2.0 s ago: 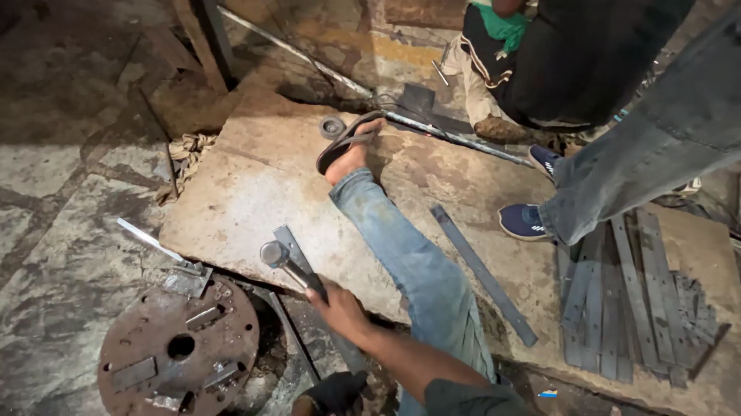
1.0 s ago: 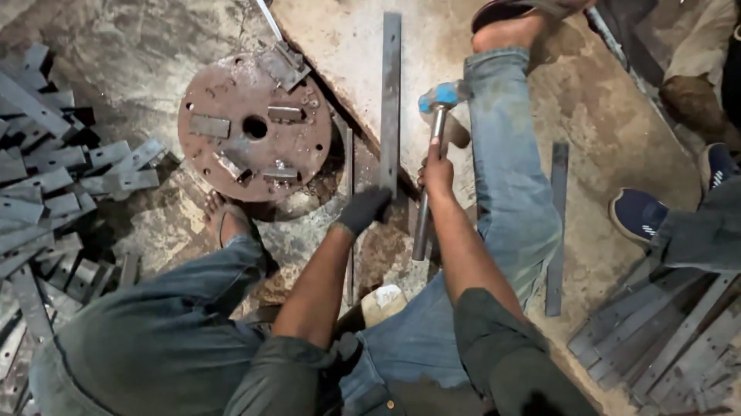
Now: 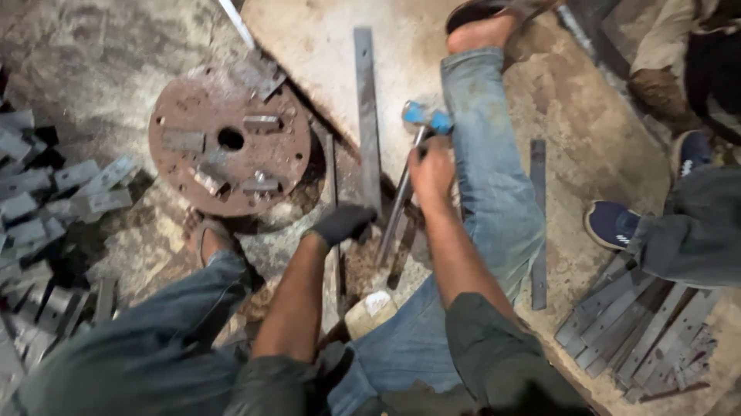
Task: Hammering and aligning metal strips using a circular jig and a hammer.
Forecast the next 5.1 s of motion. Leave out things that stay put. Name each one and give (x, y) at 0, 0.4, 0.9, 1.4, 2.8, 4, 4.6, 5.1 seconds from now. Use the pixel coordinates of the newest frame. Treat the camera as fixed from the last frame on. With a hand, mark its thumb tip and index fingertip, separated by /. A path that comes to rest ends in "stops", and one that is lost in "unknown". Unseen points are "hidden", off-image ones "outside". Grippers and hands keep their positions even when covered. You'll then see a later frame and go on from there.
blue-headed hammer with steel handle: (413, 159) (415, 125) stops
flat metal strip with holes: (368, 125) (379, 143) (408, 116) (395, 151) stops
thin straight metal bar: (333, 220) (333, 220) (333, 220) (367, 193) (376, 142) (367, 152) (371, 152) (316, 171)
left hand: (372, 211)/(365, 229) (396, 232)/(397, 247) (352, 211)/(337, 209) (353, 197)/(350, 200) (372, 133)/(372, 121) (360, 125)/(373, 116) (365, 125)/(369, 117) (334, 169)/(327, 172)
right hand: (411, 148)/(423, 145) (378, 145)/(386, 148) (406, 143)/(404, 141) (390, 151)/(392, 140) (389, 157)/(395, 136) (385, 140)/(395, 118) (387, 140)/(395, 119) (385, 147)/(392, 128)

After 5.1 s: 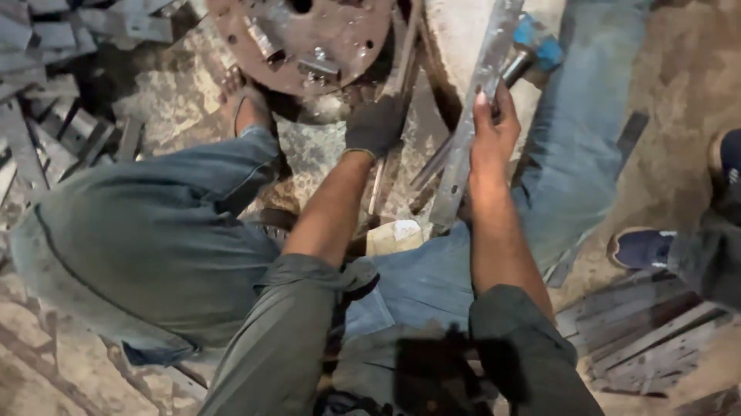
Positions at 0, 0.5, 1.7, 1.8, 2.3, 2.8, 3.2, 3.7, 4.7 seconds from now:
blue-headed hammer with steel handle: (513, 72) (513, 72) (485, 88) (475, 100) (404, 53) (414, 58) (411, 61) (378, 70) (385, 78)
flat metal strip with holes: (478, 106) (393, 75) (345, 39) (347, 38) (347, 45) (343, 43) (344, 41) (343, 44) (357, 34)
thin straight metal bar: (397, 98) (378, 125) (380, 102) stops
left hand: (402, 105)/(391, 107) (363, 85)/(360, 86) (339, 97)/(342, 109) (338, 95)/(340, 108) (338, 91)/(338, 104) (336, 107)/(336, 108) (335, 99)/(332, 103) (340, 98)/(336, 100) (345, 89)/(342, 90)
right hand: (477, 97)/(491, 77) (394, 69)/(407, 49) (487, 61)/(485, 70) (473, 71)/(474, 77) (389, 79)/(408, 59) (385, 79)/(404, 63) (393, 80)/(407, 78) (369, 89)/(395, 92) (373, 95)/(396, 92)

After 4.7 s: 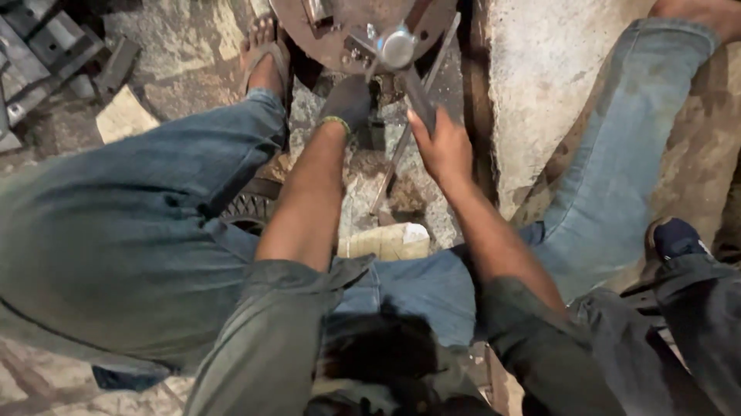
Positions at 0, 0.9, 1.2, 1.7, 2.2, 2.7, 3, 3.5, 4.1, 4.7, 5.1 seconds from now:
blue-headed hammer with steel handle: (418, 95) (526, 75) (560, 86) (571, 98) stops
flat metal strip with holes: (394, 37) (405, 20) (414, 11) (466, 65) (510, 116) (513, 101) (513, 105) (518, 103) (517, 107) (539, 121) (510, 109)
thin straight metal bar: (410, 125) (410, 125) (410, 125) (410, 125) (414, 101) (463, 73) (496, 93) (504, 96) (502, 99) (492, 98) (492, 100)
left hand: (368, 92)/(365, 92) (393, 92)/(375, 91) (417, 98)/(388, 91) (439, 118)/(429, 106) (416, 118)/(404, 109) (448, 118)/(444, 97) (509, 72)/(509, 49) (518, 61)/(515, 50) (517, 71)/(517, 59) (508, 57)/(504, 45) (506, 59)/(506, 48)
right hand: (410, 117)/(432, 117) (500, 94)/(513, 105) (527, 98)/(550, 97) (471, 62)/(472, 63) (524, 102)/(522, 95) (520, 97)/(526, 79) (521, 99)/(527, 81) (527, 96)/(535, 76) (534, 90)/(542, 68) (570, 112)/(530, 89) (523, 97)/(517, 88)

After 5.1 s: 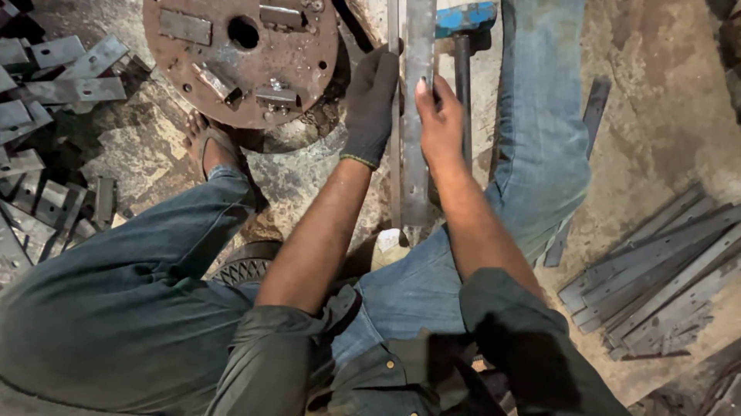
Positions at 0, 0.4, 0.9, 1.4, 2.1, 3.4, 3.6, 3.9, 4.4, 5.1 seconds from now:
flat metal strip with holes: (416, 98) (416, 99) (417, 97) (418, 92) (418, 94) (440, 113) (441, 101) (423, 99) (414, 101) (415, 98)
left hand: (389, 59)/(391, 49) (397, 60)/(400, 54) (398, 63)/(399, 52) (399, 64)/(400, 54) (401, 64)/(401, 57) (398, 62)/(397, 57) (396, 61)/(393, 55) (393, 64)/(395, 60) stops
right hand: (419, 84)/(416, 77) (417, 86)/(414, 74) (419, 80)/(412, 71) (420, 78)/(417, 65) (419, 79)/(414, 68) (466, 74)/(431, 65) (461, 76)/(434, 78) (423, 87)/(427, 74) (410, 92)/(421, 67) (410, 89)/(422, 62)

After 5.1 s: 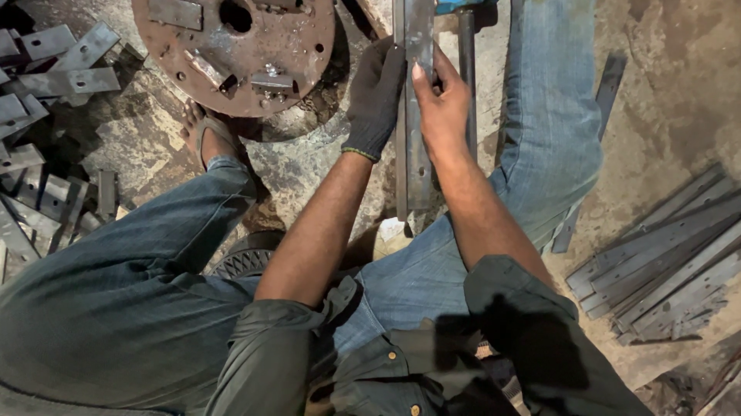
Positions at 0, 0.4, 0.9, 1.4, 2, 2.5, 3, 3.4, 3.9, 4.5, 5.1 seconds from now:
flat metal strip with holes: (419, 79) (420, 78) (427, 86) (421, 82) (419, 79) (413, 80) (409, 85) (410, 82) (407, 81) (406, 74) (403, 65)
thin straight metal bar: (401, 83) (401, 82) (398, 84) (408, 82) (408, 80) (401, 81) (393, 87) (389, 86) (385, 84) (347, 117) (343, 111)
left hand: (397, 50)/(396, 41) (398, 53)/(399, 42) (393, 47)/(395, 36) (414, 52)/(403, 34) (413, 58)/(402, 30) (400, 52)/(399, 34) (399, 50)/(402, 37) (402, 49)/(401, 32) (401, 57)/(399, 44) (360, 119)/(352, 122) (394, 142)/(395, 134)
right hand: (413, 69)/(426, 39) (414, 69)/(428, 39) (430, 63)/(432, 41) (418, 76)/(429, 48) (412, 74)/(426, 48) (415, 75)/(422, 47) (412, 74)/(422, 48) (412, 75)/(422, 45) (409, 78)/(421, 49) (401, 76)/(415, 54) (435, 71)/(459, 48)

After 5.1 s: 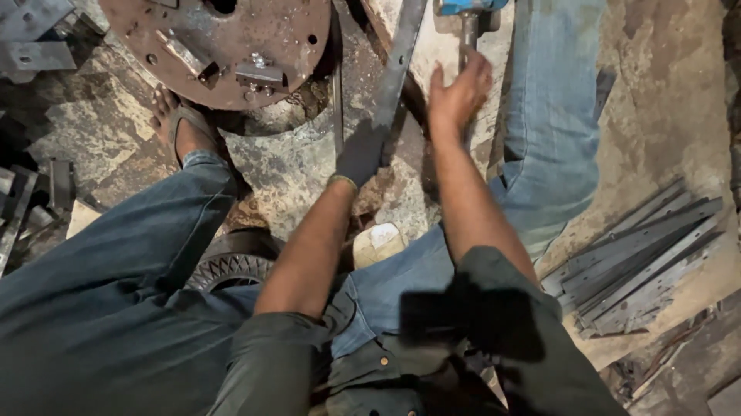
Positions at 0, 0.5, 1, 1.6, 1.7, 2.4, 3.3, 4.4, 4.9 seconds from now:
blue-headed hammer with steel handle: (468, 55) (471, 67) (442, 65) (455, 36) (470, 31) (474, 36) (454, 57) (450, 49) (454, 48)
flat metal strip with holes: (399, 60) (403, 40) (406, 46) (411, 41) (414, 39) (420, 23) (409, 28) (409, 78) (408, 85)
left hand: (385, 138)/(386, 129) (388, 83)/(378, 93) (395, 86)/(388, 87) (380, 140)/(386, 126) (380, 143)/(385, 131) (405, 75)/(391, 96) (407, 49)/(393, 67) (375, 180)/(359, 195) (363, 208)/(363, 205)
right hand: (433, 69)/(458, 48) (461, 90)/(470, 90) (445, 86)/(445, 103) (450, 53)/(450, 79) (462, 49)/(456, 76) (463, 59)/(450, 86) (446, 83)/(441, 106) (448, 64)/(446, 93) (443, 59)/(441, 81)

